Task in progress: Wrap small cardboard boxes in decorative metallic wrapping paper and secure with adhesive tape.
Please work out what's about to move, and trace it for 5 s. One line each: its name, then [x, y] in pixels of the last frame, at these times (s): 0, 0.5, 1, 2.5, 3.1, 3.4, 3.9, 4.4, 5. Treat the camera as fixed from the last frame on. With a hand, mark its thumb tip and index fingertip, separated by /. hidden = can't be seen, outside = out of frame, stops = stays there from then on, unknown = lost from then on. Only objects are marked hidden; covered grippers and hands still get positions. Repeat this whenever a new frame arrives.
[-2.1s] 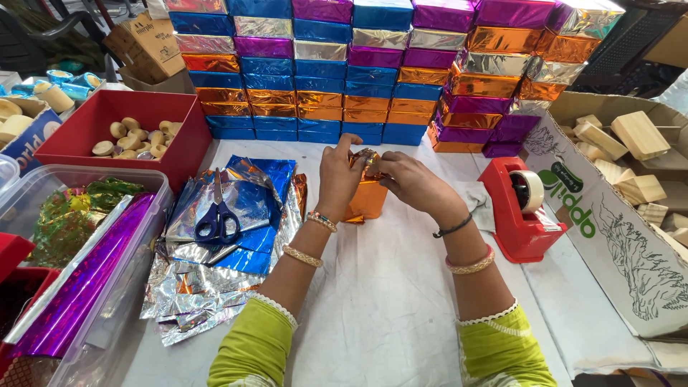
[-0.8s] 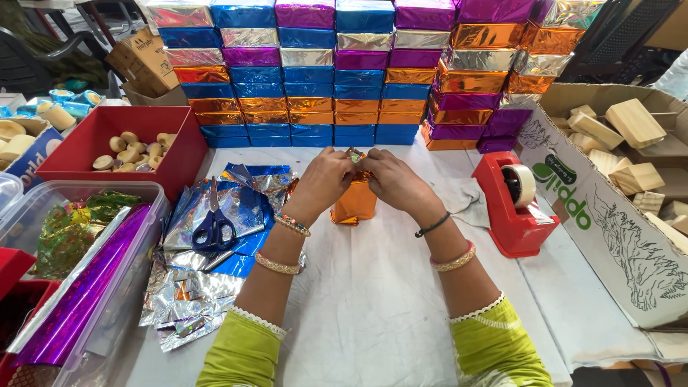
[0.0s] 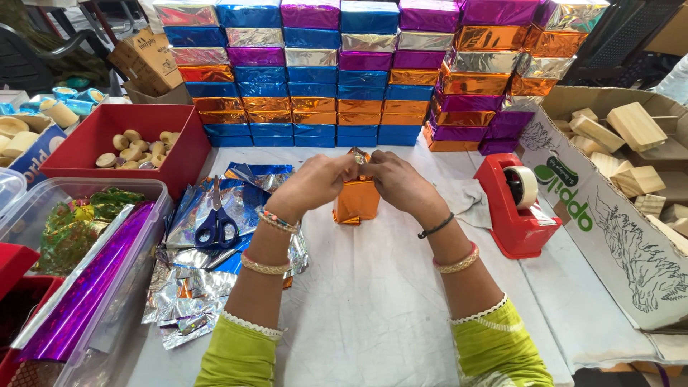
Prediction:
orange foil-wrapped box: [357, 195] [357, 195] [358, 196] [361, 189] [364, 180] [363, 178] [366, 182] stops
left hand: [339, 178]/[351, 173] [337, 181]/[348, 181] [343, 190]/[355, 173] [356, 203]/[362, 181] [364, 201]/[366, 186] [365, 200]/[366, 189] [366, 203]/[367, 189] [366, 207]/[369, 189] [354, 201]/[360, 184]
right hand: [377, 179]/[357, 173] [376, 179]/[360, 173] [376, 177]/[363, 157] [372, 176]/[371, 158] [445, 148]/[450, 130] [563, 197]/[571, 197] [551, 213]/[558, 217] [554, 216]/[562, 217] [556, 209]/[556, 217]

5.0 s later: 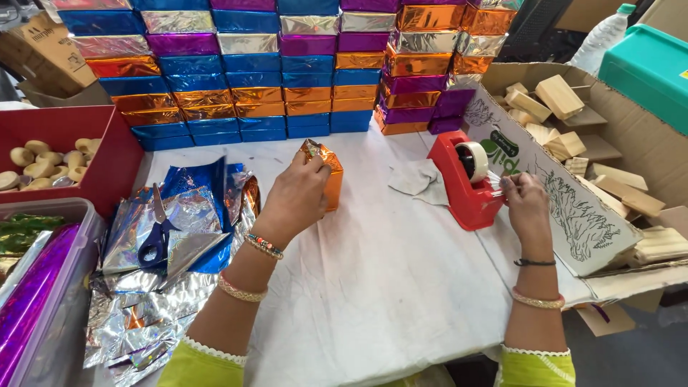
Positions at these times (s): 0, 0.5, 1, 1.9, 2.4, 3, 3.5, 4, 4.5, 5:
left hand: [319, 194]/[323, 176] [319, 195]/[322, 175] [321, 195]/[325, 176] [328, 198]/[327, 175] [332, 206]/[328, 176] [329, 204]/[330, 181] [330, 205]/[327, 177] [324, 195]/[326, 154] [309, 172]/[315, 165] [318, 178]/[321, 167]
right hand: [505, 179]/[505, 185] [508, 187]/[524, 175] [507, 199]/[526, 192] [430, 176]/[444, 159] [320, 158]/[323, 144] [318, 161]/[317, 145] [322, 163]/[318, 140] [343, 140]/[348, 135] [335, 162]/[338, 153] [331, 161]/[335, 146]

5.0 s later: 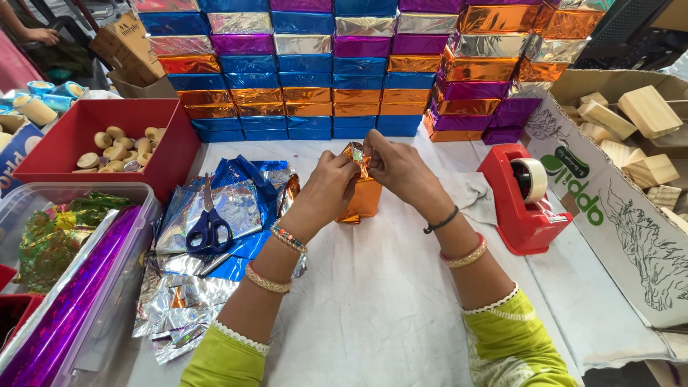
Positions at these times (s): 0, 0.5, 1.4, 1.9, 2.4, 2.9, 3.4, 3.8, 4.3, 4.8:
right hand: [369, 167]/[374, 151] [370, 168]/[367, 152] [376, 175]/[378, 163] [555, 188]/[563, 186] [548, 211]/[553, 209] [551, 203]/[554, 203] [557, 209]/[575, 195] [566, 217]/[586, 211] [557, 229]/[582, 226] [540, 244]/[564, 244]

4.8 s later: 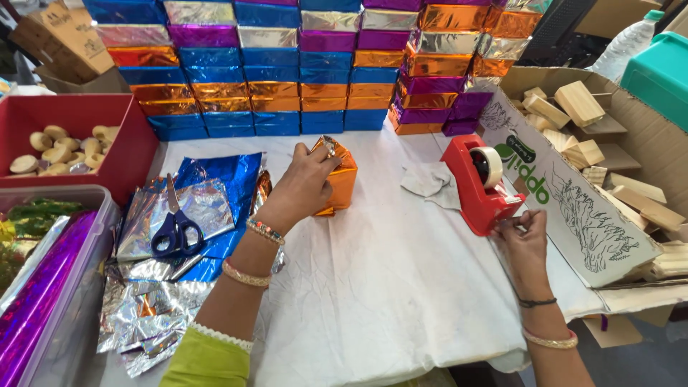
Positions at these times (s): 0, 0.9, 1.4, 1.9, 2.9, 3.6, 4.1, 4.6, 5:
orange foil-wrapped box: [338, 176] [335, 180] [336, 181] [338, 181] [343, 178] [345, 179] [350, 180] stops
left hand: [325, 183]/[338, 159] [324, 185]/[337, 165] [326, 187]/[335, 153] [324, 185]/[334, 156] [329, 149]/[322, 139] [336, 151]/[333, 144] [340, 150]/[337, 145] [339, 152]/[343, 148] [344, 152]/[344, 150]
right hand: [500, 222]/[520, 221] [342, 164]/[356, 145] [340, 165]/[341, 140] [344, 168]/[343, 145] [350, 160]/[354, 140] [354, 151]/[351, 143] [355, 152]/[358, 142] [357, 147]/[360, 146] [355, 152]/[361, 147]

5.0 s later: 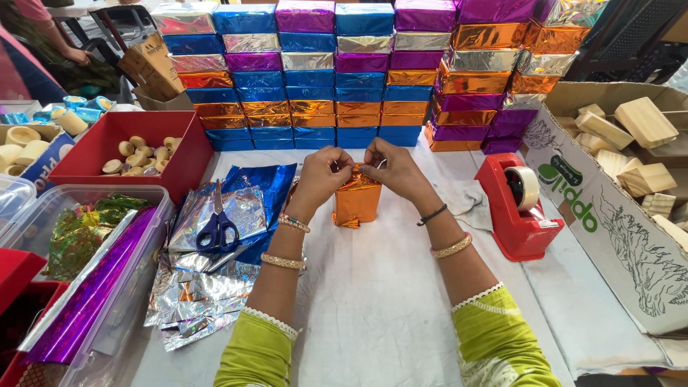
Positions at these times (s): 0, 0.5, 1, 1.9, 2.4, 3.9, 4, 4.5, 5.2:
left hand: [350, 168]/[350, 166] [350, 174]/[350, 168] [347, 179]/[350, 177] [347, 184]/[354, 171] [345, 193]/[350, 176] [343, 191]/[350, 175] [343, 190]/[350, 175] [345, 191]/[350, 176] [348, 193]/[353, 178]
right hand: [361, 169]/[368, 164] [365, 172]/[366, 168] [370, 180]/[366, 176] [374, 188]/[367, 179] [376, 184]/[375, 176] [563, 205]/[564, 210] [561, 210]/[563, 213] [564, 229]/[577, 230] [560, 245]/[556, 245]

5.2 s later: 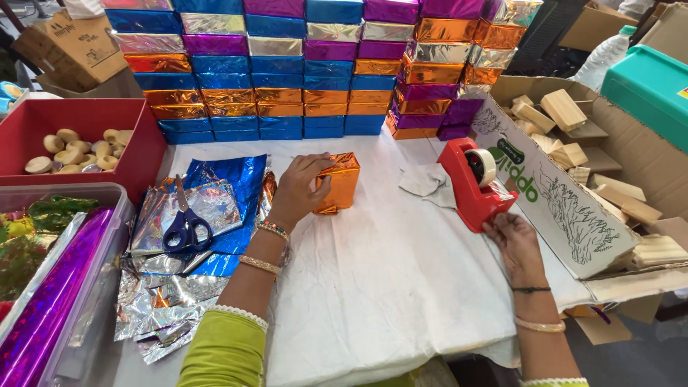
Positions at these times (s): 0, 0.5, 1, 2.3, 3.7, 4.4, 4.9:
orange foil-wrapped box: [338, 183] [337, 184] [340, 187] [339, 182] [330, 163] [334, 175] [335, 180]
left hand: [329, 178]/[332, 164] [328, 180]/[330, 165] [331, 181]/[334, 164] [335, 181]/[337, 161] [320, 194]/[295, 164] [334, 191]/[313, 170] [318, 167]/[320, 147]
right hand: [507, 213]/[503, 213] [388, 166]/[390, 165] [339, 158]/[345, 158] [349, 154]/[350, 148] [345, 166]/[349, 129] [352, 170]/[345, 153] [347, 157]/[354, 150]

